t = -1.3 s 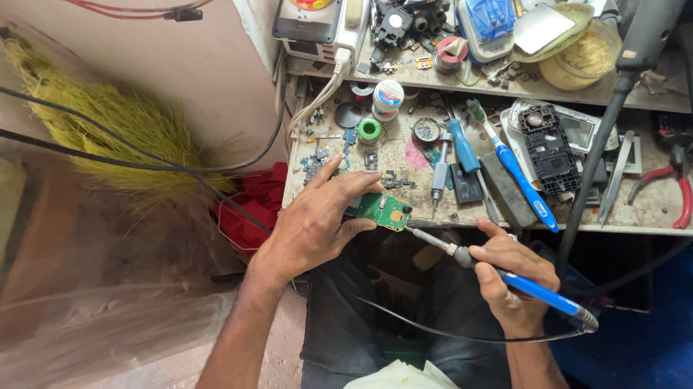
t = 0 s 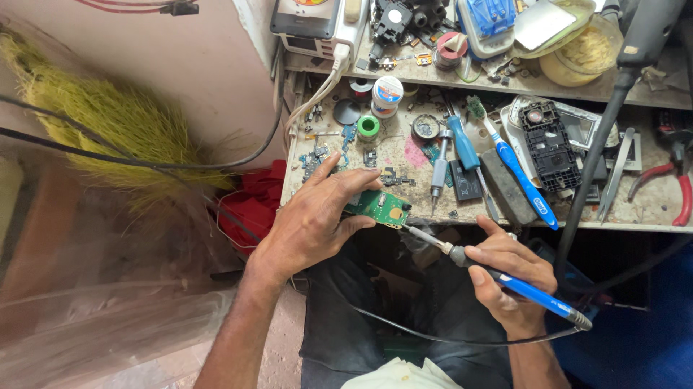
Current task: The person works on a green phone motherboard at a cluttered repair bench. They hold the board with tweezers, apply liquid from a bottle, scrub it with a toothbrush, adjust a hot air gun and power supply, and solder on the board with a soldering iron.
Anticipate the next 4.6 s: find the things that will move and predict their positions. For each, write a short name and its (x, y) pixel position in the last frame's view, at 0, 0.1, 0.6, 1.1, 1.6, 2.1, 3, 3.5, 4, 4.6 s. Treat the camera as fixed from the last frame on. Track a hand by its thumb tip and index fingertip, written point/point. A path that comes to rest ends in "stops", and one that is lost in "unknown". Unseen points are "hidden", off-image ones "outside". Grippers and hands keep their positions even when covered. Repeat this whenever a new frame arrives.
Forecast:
right hand: (474, 265)/(474, 247) (474, 263)/(474, 245) (475, 263)/(477, 245) (473, 267)/(474, 249) (470, 269)/(468, 263) (471, 270)/(469, 259) (476, 269)/(472, 256) (474, 268)/(472, 252) (477, 268)/(475, 251) (479, 265)/(477, 245)

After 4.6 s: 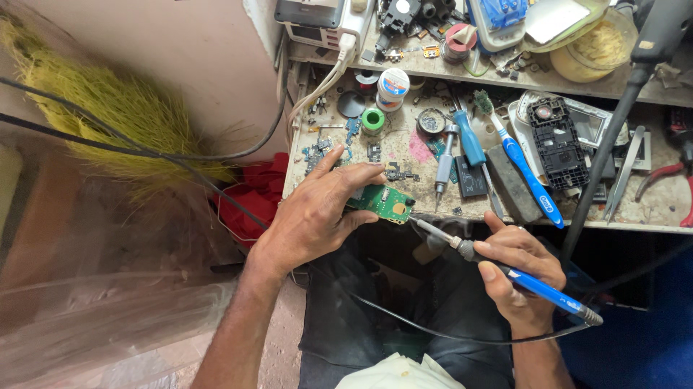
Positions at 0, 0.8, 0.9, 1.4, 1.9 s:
green phone motherboard: (379, 201) (377, 204) (378, 207) (378, 209) (369, 219)
blue-handled soldering iron: (504, 270) (531, 265) (539, 270) (528, 274) (508, 302)
left hand: (374, 221)/(378, 167) (372, 221)/(379, 165) (372, 222)/(381, 165) (373, 226)/(382, 164) (317, 264)/(295, 234)
right hand: (482, 262)/(481, 242) (525, 271)/(518, 246) (532, 279)/(526, 250) (523, 275)/(521, 254) (470, 291)/(496, 275)

